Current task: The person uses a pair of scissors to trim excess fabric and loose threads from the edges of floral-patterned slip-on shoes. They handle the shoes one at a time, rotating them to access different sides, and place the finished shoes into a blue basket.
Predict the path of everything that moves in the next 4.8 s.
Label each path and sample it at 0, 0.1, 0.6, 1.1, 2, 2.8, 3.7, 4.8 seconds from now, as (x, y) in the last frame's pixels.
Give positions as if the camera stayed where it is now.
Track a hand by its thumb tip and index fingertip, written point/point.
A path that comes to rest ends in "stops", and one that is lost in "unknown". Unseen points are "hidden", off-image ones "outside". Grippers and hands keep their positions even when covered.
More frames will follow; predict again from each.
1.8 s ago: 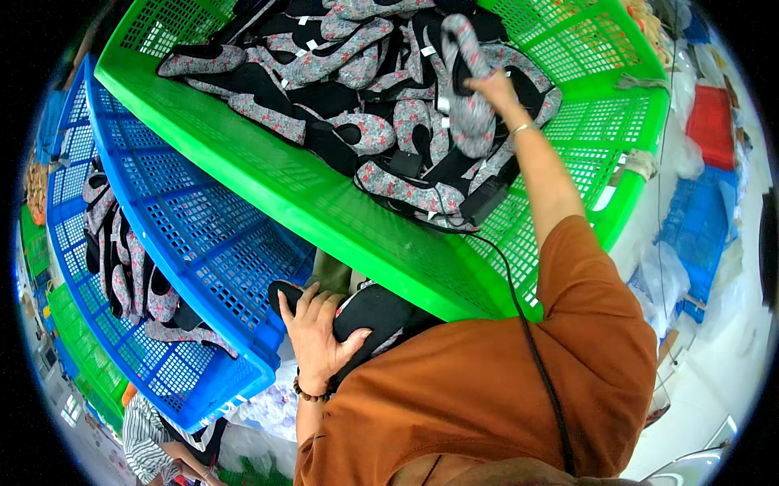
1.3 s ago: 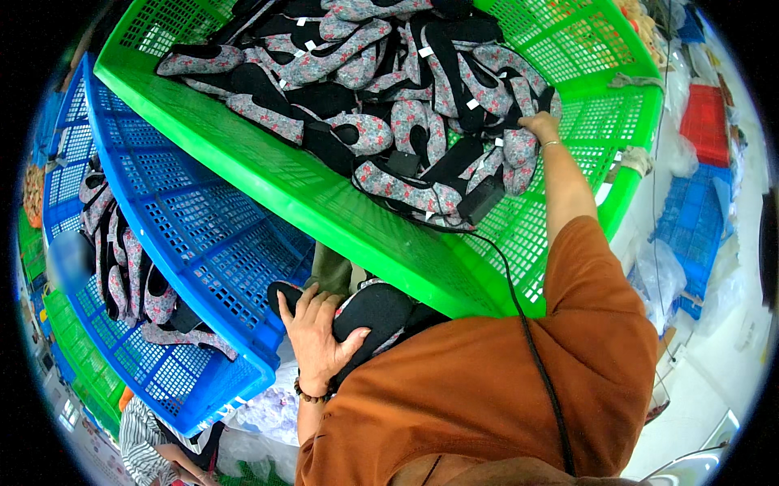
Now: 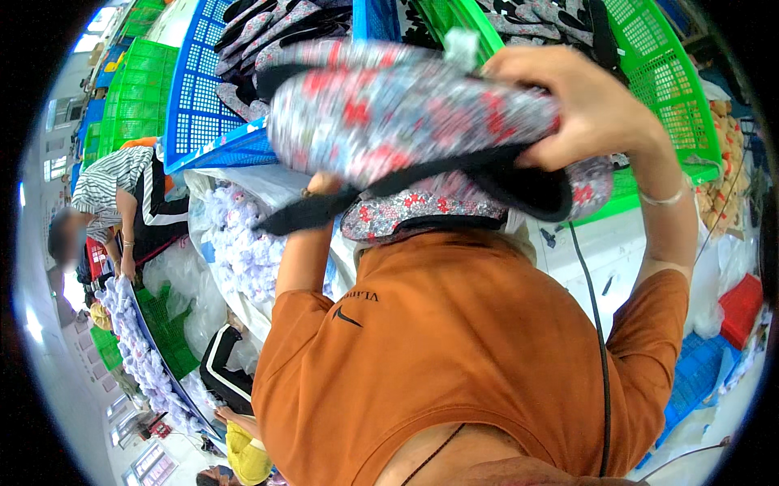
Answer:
floral slip-on shoe with black sole: (365, 61) (354, 150) (359, 170) (351, 135) (415, 90) (472, 92) (436, 104) (455, 133)
floral slip-on shoe with loose black trim: (420, 136) (420, 202) (426, 235) (434, 224) (450, 224) stops
left hand: (378, 126)/(391, 132) (361, 114)/(387, 126) (273, 152)/(322, 135) (271, 178)/(292, 145) (380, 133)/(395, 69) (414, 155)/(394, 120) (415, 53)/(431, 60) (487, 111)/(505, 144)
right hand: (533, 153)/(507, 96) (495, 194)/(471, 146) (460, 232)/(461, 181) (508, 193)/(530, 178) (495, 79)/(482, 54) (509, 76)/(504, 68) (464, 113)/(468, 70) (499, 180)/(508, 160)

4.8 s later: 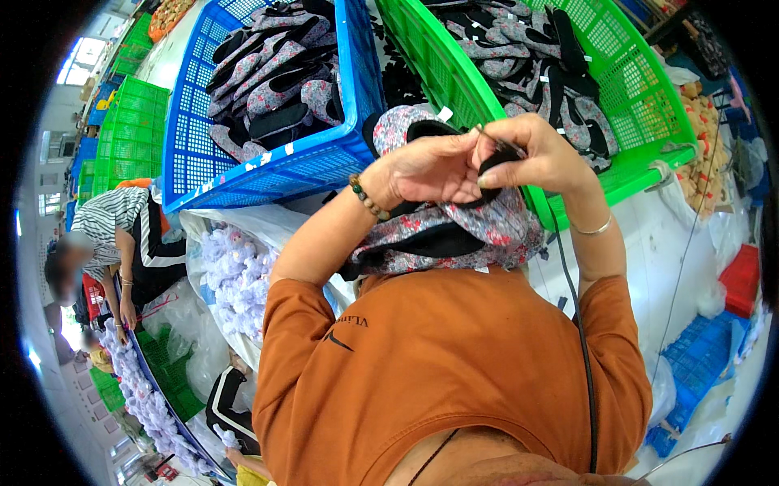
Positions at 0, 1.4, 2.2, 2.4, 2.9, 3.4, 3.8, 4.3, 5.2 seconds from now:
floral slip-on shoe with black sole: (444, 152) (375, 145) (380, 150) (381, 150) (383, 151) (384, 152) (385, 154) (380, 153) (375, 151)
scissors with red handles: (499, 145) (474, 139) (459, 143) (459, 144) (462, 145) (460, 145) (463, 135) (462, 145) (462, 135)
left hand: (469, 129)/(488, 156) (381, 127)/(396, 121) (395, 140)/(415, 128) (395, 141)/(415, 130) (397, 140)/(416, 134) (397, 144)/(413, 140) (400, 145)/(415, 138) (390, 146)/(408, 136) (377, 147)/(395, 136)
right hand: (487, 187)/(493, 169) (465, 150)/(485, 147) (451, 156)/(472, 147) (449, 157)/(471, 150) (453, 159)/(476, 155) (454, 157)/(480, 159) (467, 138)/(482, 152) (456, 163)/(476, 155) (457, 152)/(476, 155)

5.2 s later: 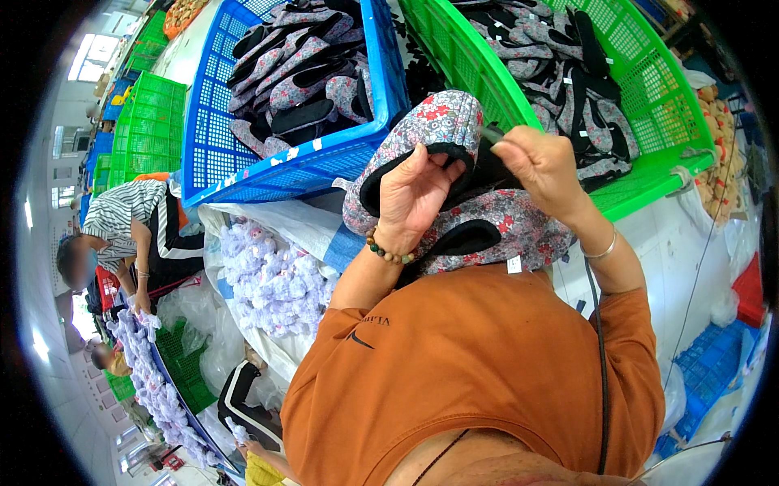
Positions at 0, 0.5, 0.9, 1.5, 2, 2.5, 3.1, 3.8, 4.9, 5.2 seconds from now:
floral slip-on shoe with black sole: (409, 148) (412, 148) (418, 149) (417, 151) (418, 150) (428, 174) (431, 194) (425, 195) stops
scissors with red handles: (497, 135) (514, 105) (485, 149) (483, 148) (480, 133) (492, 134) (497, 154) (492, 153) (482, 178) (489, 161)
left hand: (412, 144)/(429, 134) (400, 132)/(423, 123) (408, 134)/(420, 124) (409, 129)/(422, 124) (458, 170)/(458, 137) (448, 159)/(444, 145) (453, 177)/(457, 150) (443, 179)/(452, 151) stops
right hand: (492, 152)/(510, 155) (502, 125)/(523, 125) (476, 166)/(500, 135) (474, 163)/(503, 147) (472, 150)/(495, 138) (484, 151)/(504, 145) (493, 173)/(514, 158) (487, 170)/(511, 154) (486, 189)/(503, 165) (487, 176)/(513, 158)

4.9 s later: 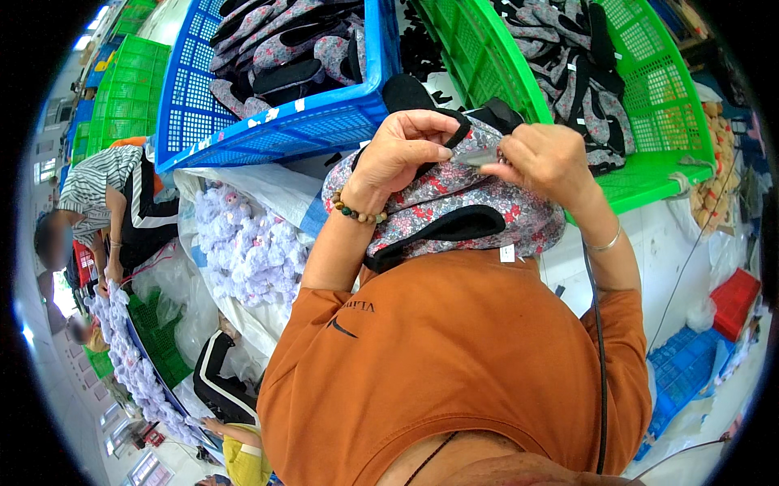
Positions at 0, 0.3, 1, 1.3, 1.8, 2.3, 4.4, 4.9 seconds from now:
floral slip-on shoe with black sole: (421, 171) (420, 173) (419, 174) (419, 174) (417, 174) (417, 174) (392, 173) (403, 213)
scissors with red handles: (487, 157) (497, 140) (498, 139) (488, 149) (493, 143) (496, 142) (501, 103) (494, 80)
left hand: (445, 156)/(455, 125) (443, 155)/(454, 126) (443, 154)/(456, 127) (445, 154)/(456, 128) (446, 153)/(456, 134) (450, 154)/(459, 135) (437, 114)/(451, 111) (443, 97)/(437, 89)
right hand: (489, 169)/(512, 146) (493, 156)/(524, 140) (495, 159)/(524, 141) (492, 168)/(522, 154) (493, 156)/(521, 140) (495, 148)/(526, 137) (486, 146)/(473, 104) (463, 116)/(472, 91)

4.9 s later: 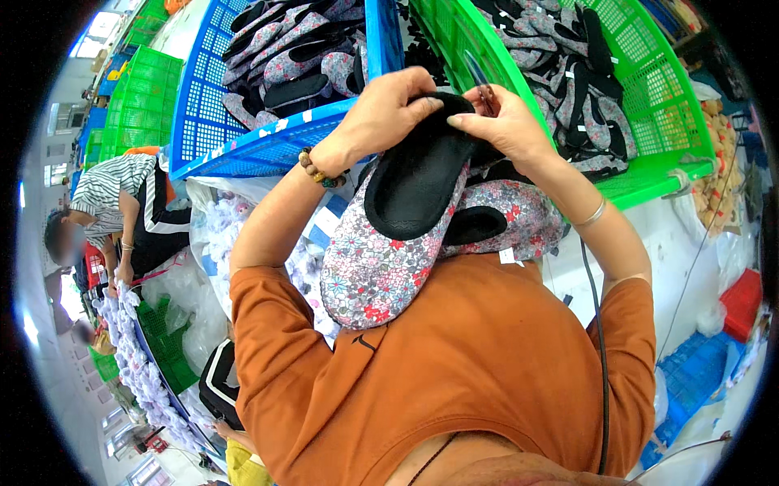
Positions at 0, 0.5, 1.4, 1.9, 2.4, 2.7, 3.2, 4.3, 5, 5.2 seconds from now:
floral slip-on shoe with black sole: (402, 213) (404, 197) (401, 205) (401, 204) (402, 206) (404, 206) (405, 200) (408, 169) (413, 191) (412, 191)
scissors with red handles: (482, 85) (484, 75) (490, 94) (515, 93) (494, 98) (483, 97) (488, 101) (510, 112) (487, 128) (484, 125)
left hand: (435, 103)/(430, 96) (426, 85)/(447, 82) (441, 101)/(446, 101) (435, 94)/(446, 96) (440, 98)/(451, 95) (440, 92)/(455, 94) (364, 77)/(348, 54) (399, 102)/(417, 88) (406, 131)/(423, 113) (405, 132)/(422, 114)
right hand: (454, 119)/(463, 97) (461, 110)/(453, 85) (462, 128)/(465, 99) (494, 97)/(501, 93) (470, 124)/(494, 132) (465, 143)/(476, 132) (469, 141)/(479, 133) (474, 140)/(494, 139) (476, 147)/(516, 146) (471, 143)/(514, 146)

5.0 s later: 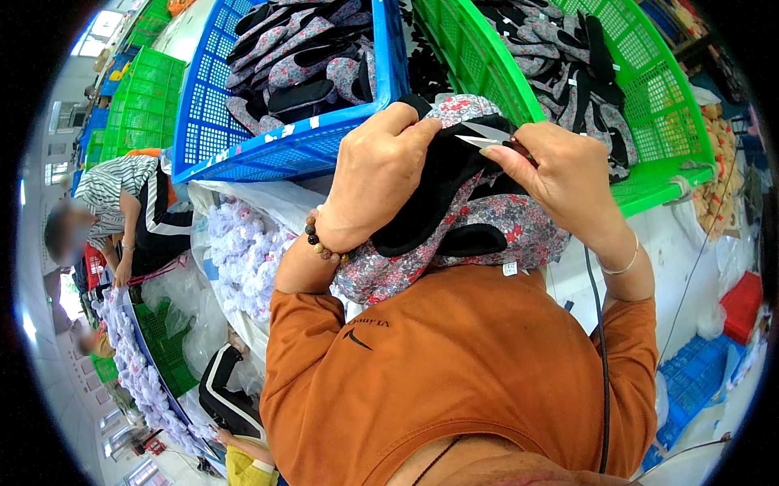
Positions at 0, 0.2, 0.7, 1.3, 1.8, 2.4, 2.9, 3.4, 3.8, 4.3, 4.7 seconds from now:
floral slip-on shoe with black sole: (426, 200) (424, 201) (424, 198) (411, 188) (360, 136) (420, 100) (437, 88) (398, 42) (414, 51) (291, 34) (361, 51)
scissors with red handles: (500, 140) (497, 136) (519, 107) (490, 143) (561, 108) (503, 77) (509, 84) (505, 67) (502, 54) (531, 34) (523, 43)
left hand: (420, 140)/(437, 123) (419, 142)/(436, 124) (423, 135)/(438, 119) (405, 200)/(398, 185) (331, 112)/(352, 120) (393, 66)/(404, 71) (391, 60)/(416, 54) (349, 55)/(368, 35) (361, 60)/(384, 41) (230, 39)/(230, 30) (438, 130)/(432, 120)
right hand: (490, 159)/(528, 158) (486, 154)/(526, 157) (508, 124)/(540, 127) (487, 157)/(504, 150) (546, 111)/(555, 115) (503, 96)/(513, 84) (509, 104)/(520, 86) (502, 90)/(518, 70) (498, 74)/(521, 54) (521, 53)/(544, 34) (510, 61)/(528, 39)

